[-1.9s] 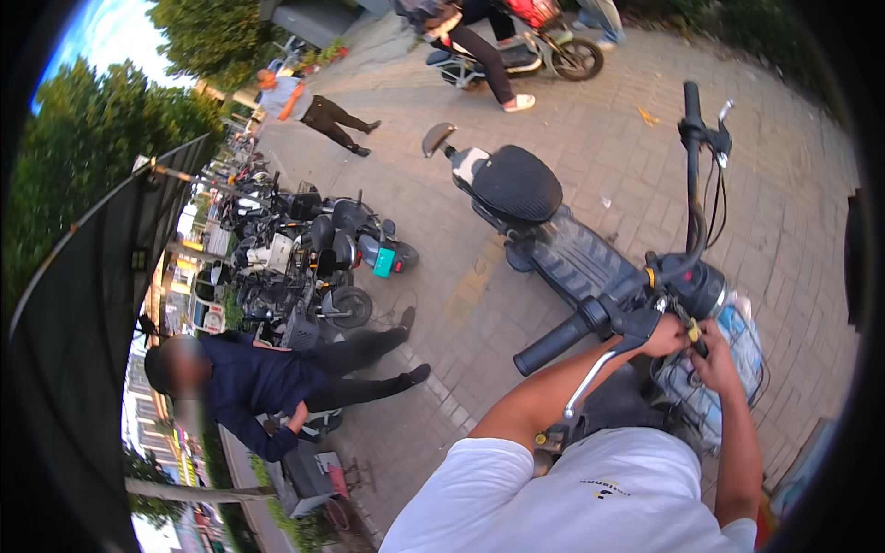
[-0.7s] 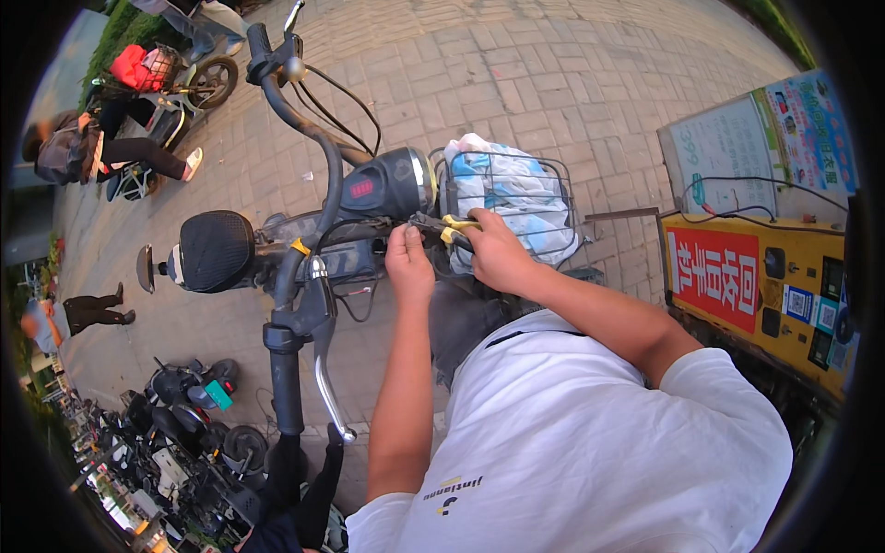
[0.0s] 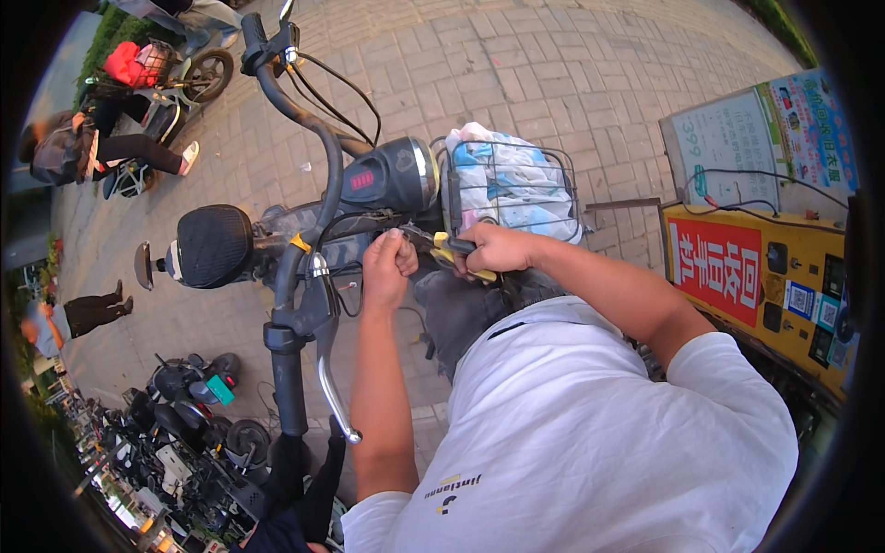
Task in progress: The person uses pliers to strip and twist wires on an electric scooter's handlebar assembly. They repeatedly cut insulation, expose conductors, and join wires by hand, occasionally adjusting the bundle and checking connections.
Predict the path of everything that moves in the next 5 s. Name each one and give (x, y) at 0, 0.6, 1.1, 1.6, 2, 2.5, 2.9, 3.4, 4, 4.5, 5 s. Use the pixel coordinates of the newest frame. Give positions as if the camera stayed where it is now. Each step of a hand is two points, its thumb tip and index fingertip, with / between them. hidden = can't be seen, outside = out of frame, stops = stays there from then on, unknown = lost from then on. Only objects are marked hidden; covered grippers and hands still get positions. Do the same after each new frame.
yellow and black pliers: (441, 245) (439, 242) (452, 230) (446, 243) (445, 245) (447, 243) (445, 243) (448, 248) (490, 254) (493, 248) (472, 242)
thin scooter wire bundle: (400, 231) (398, 228) (411, 224) (409, 213) (418, 212) (425, 210) (418, 216) (413, 228) (396, 244) (403, 242) (414, 246)
left hand: (394, 229)/(398, 254) (390, 228)/(401, 240) (407, 227)/(413, 218) (400, 215)/(409, 206) (411, 215)/(417, 206) (419, 217)/(423, 208) (411, 219)/(415, 210) (398, 218)/(418, 215) (375, 302)/(378, 309) (398, 234)/(411, 227) (422, 252)/(428, 241)
right hand: (469, 270)/(463, 270) (468, 273)/(458, 276) (487, 254)/(476, 254) (474, 271)/(469, 263) (462, 286)/(450, 276) (464, 285)/(455, 278) (466, 279)/(460, 273) (467, 282)/(467, 280) (520, 278)/(508, 267) (525, 271)/(508, 258) (506, 258)/(492, 242)

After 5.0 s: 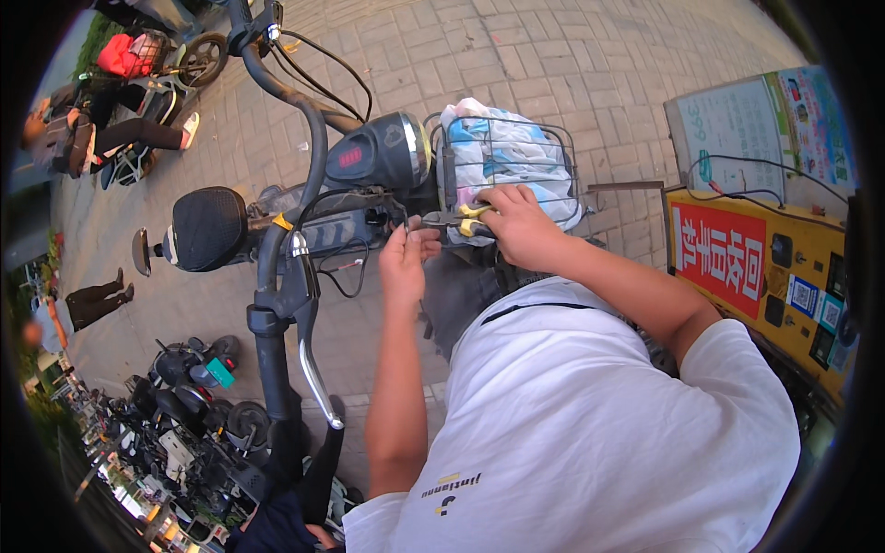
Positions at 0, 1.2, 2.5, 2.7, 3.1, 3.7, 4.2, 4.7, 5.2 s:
yellow and black pliers: (466, 220) (448, 201) (478, 214) (452, 210) (442, 203) (452, 222) (423, 195) (428, 181) (432, 171)
thin scooter wire bundle: (408, 224) (413, 213) (405, 237) (402, 230) (406, 224) (408, 224) (410, 228) (421, 207) (414, 206)
left hand: (414, 230)/(421, 219) (415, 221)/(428, 218) (416, 242)/(418, 246) (407, 237)/(410, 236) (409, 230)/(411, 230) (409, 235)/(412, 232) (414, 245)/(411, 226) (414, 211)/(412, 198) (409, 210)/(409, 204)
right hand: (501, 237)/(486, 220) (479, 216)/(473, 206) (514, 231)/(498, 213) (489, 216)/(481, 202) (478, 207)/(474, 193) (491, 239)/(483, 229) (423, 235)/(428, 220) (429, 211)/(432, 202) (428, 205)/(433, 204)

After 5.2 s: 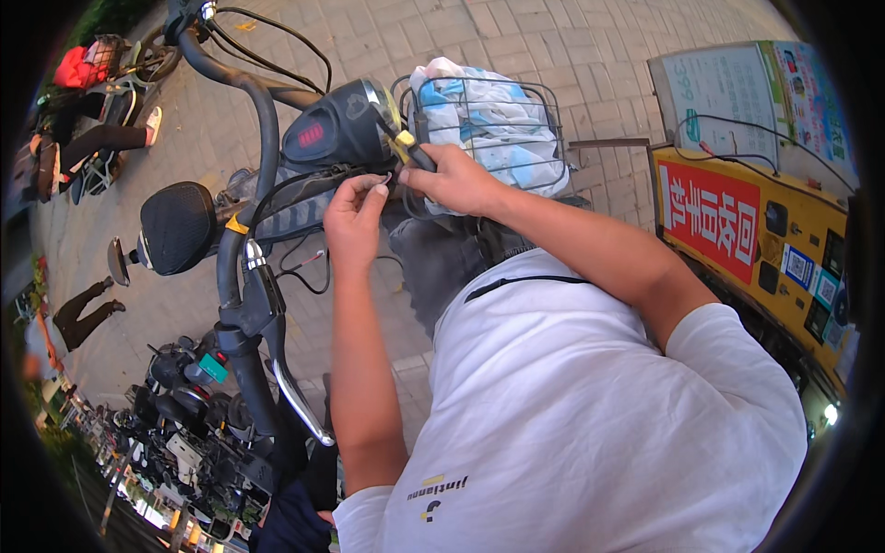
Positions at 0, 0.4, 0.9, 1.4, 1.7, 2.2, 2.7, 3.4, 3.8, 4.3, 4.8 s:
yellow and black pliers: (404, 141) (395, 139) (399, 149) (416, 150) (473, 159) (516, 195) (593, 135) hidden hidden (568, 124) (323, 434)
black throttle grip with switch and cable: hidden hidden hidden hidden hidden (411, 295) (411, 295) (426, 289) (374, 310) (294, 415) (324, 468)
left hand: (381, 186)/(380, 179) (372, 183)/(373, 177) (370, 185)/(371, 179) (372, 189)/(373, 182) (374, 194)/(374, 186) (402, 369)/(400, 368) (421, 306)/(431, 307) (432, 275)/(428, 287) (382, 305)/(380, 304) (313, 423)/(303, 403) (344, 488)/(325, 463)
right hand: (402, 179)/(407, 177) (390, 181)/(393, 166) (393, 184)/(399, 180) (403, 180)/(402, 182) (456, 190)/(460, 186) (521, 219)/(537, 213) (614, 159)/(628, 150) (736, 168)/(744, 173) (679, 139)/(689, 147) (581, 153)/(591, 136) (339, 453)/(354, 441)

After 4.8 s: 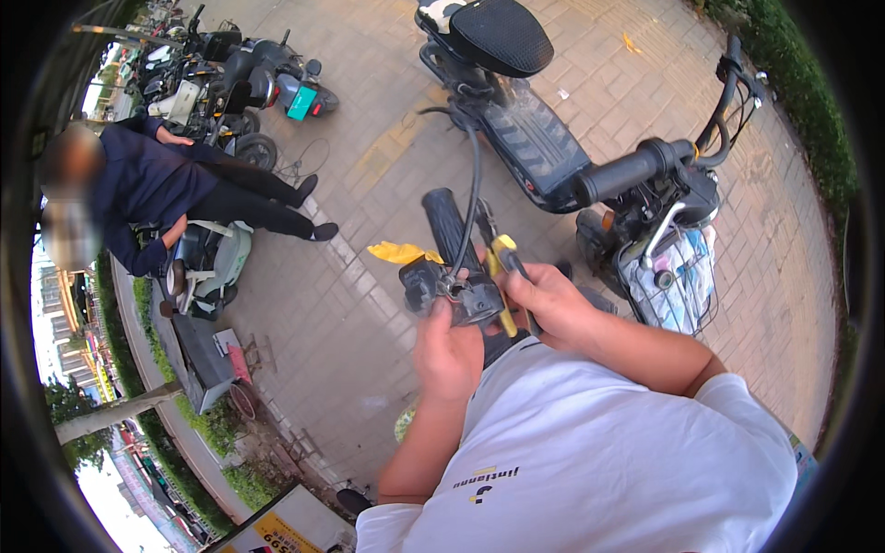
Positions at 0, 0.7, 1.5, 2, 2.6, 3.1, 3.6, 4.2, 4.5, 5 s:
yellow and black pliers: (501, 250) (498, 185) (531, 144) (507, 158) (505, 159) (529, 138) (516, 147) (512, 150) (502, 153) (528, 255)
black throttle grip with switch and cable: (460, 265) (457, 192) (475, 171) (458, 183) (460, 175) (469, 165) (469, 168) (464, 178) (452, 181) (404, 275)
left hand: (437, 302)/(463, 265) (403, 265)/(401, 197) (394, 234)/(381, 183) (366, 213)/(383, 184) (362, 205)/(406, 188) (390, 228)/(414, 191) (400, 211)/(425, 188) (385, 241)/(411, 207) (378, 246)/(402, 205) (386, 267)/(376, 257)
right hand: (508, 277)/(483, 289) (458, 227)/(448, 223) (474, 197)/(482, 196) (474, 195)/(461, 213) (483, 188)/(465, 204) (470, 214)/(478, 175) (483, 200)/(472, 190) (473, 230)/(464, 190) (460, 238)/(452, 191) (534, 292)/(539, 262)

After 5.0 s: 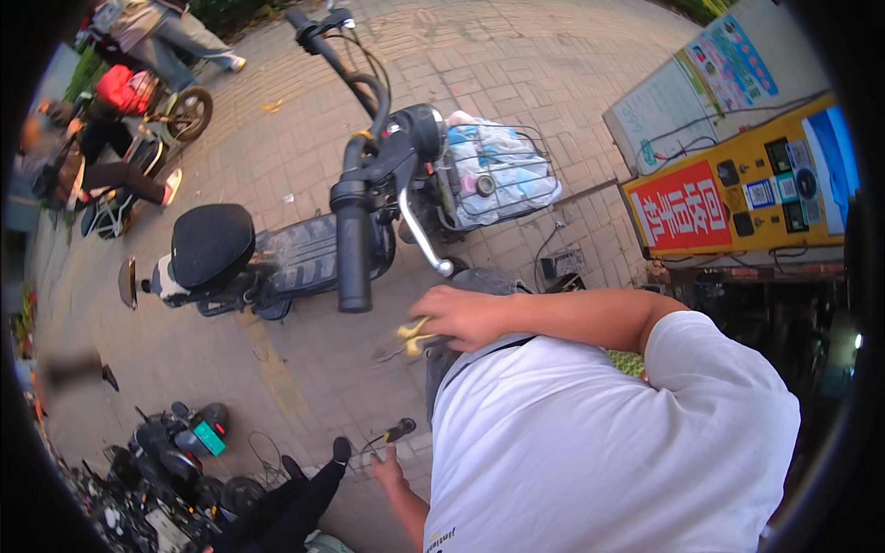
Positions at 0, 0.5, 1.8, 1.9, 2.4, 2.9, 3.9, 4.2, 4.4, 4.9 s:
yellow and black pliers: (409, 339) (474, 160) (445, 155) (445, 154) (450, 156) (454, 157) (453, 149) (452, 148) (450, 150) (448, 158)
black throttle grip with switch and cable: (400, 430) hidden (468, 214) stops
thin scooter wire bundle: hidden (414, 211) (434, 189) (435, 187) (440, 187) (443, 185) (443, 181) (442, 184) (443, 187) (443, 191)
left hand: (386, 443)/(375, 447) (417, 226)/(408, 220) (417, 189)/(421, 186) (419, 188)/(421, 186) (426, 185)/(427, 185) (436, 189)/(430, 181) (447, 186)/(434, 179) (451, 189)/(434, 181) (452, 193)/(430, 184) (436, 193)/(427, 191)
right hand: (447, 342)/(420, 331) (465, 191)/(467, 191) (446, 180)/(446, 186) (446, 180)/(446, 185) (453, 183)/(450, 182) (458, 185)/(455, 183) (454, 175)/(454, 179) (451, 172)/(453, 181) (450, 177)/(455, 184) (451, 185)/(455, 187)

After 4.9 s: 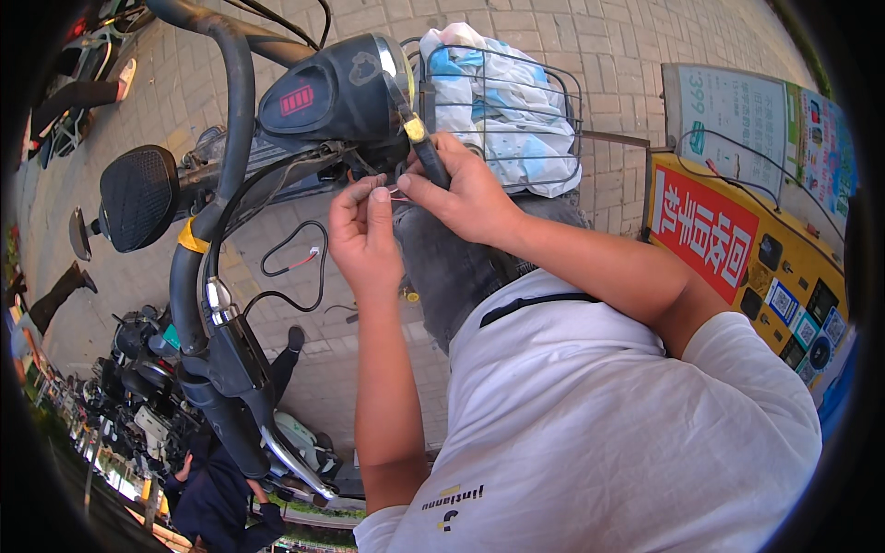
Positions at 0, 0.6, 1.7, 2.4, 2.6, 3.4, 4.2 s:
yellow and black pliers: (413, 130) (419, 140) (404, 143) (395, 146) (401, 143) (425, 136) (441, 170)
thin scooter wire bundle: (393, 191) (395, 184) (385, 188) (375, 194) (389, 201) (410, 171) (382, 178)
left hand: (381, 193)/(368, 183) (394, 195)/(390, 185) (384, 197)/(372, 176) (373, 197)/(372, 189) (386, 206)/(379, 199) (398, 177)/(401, 168) (385, 181)/(386, 166)
right hand: (405, 186)/(415, 182) (411, 198)/(411, 188) (400, 193)/(403, 188) (396, 191)/(392, 169) (408, 194)/(392, 166) (415, 186)/(416, 176) (494, 194)/(470, 165)

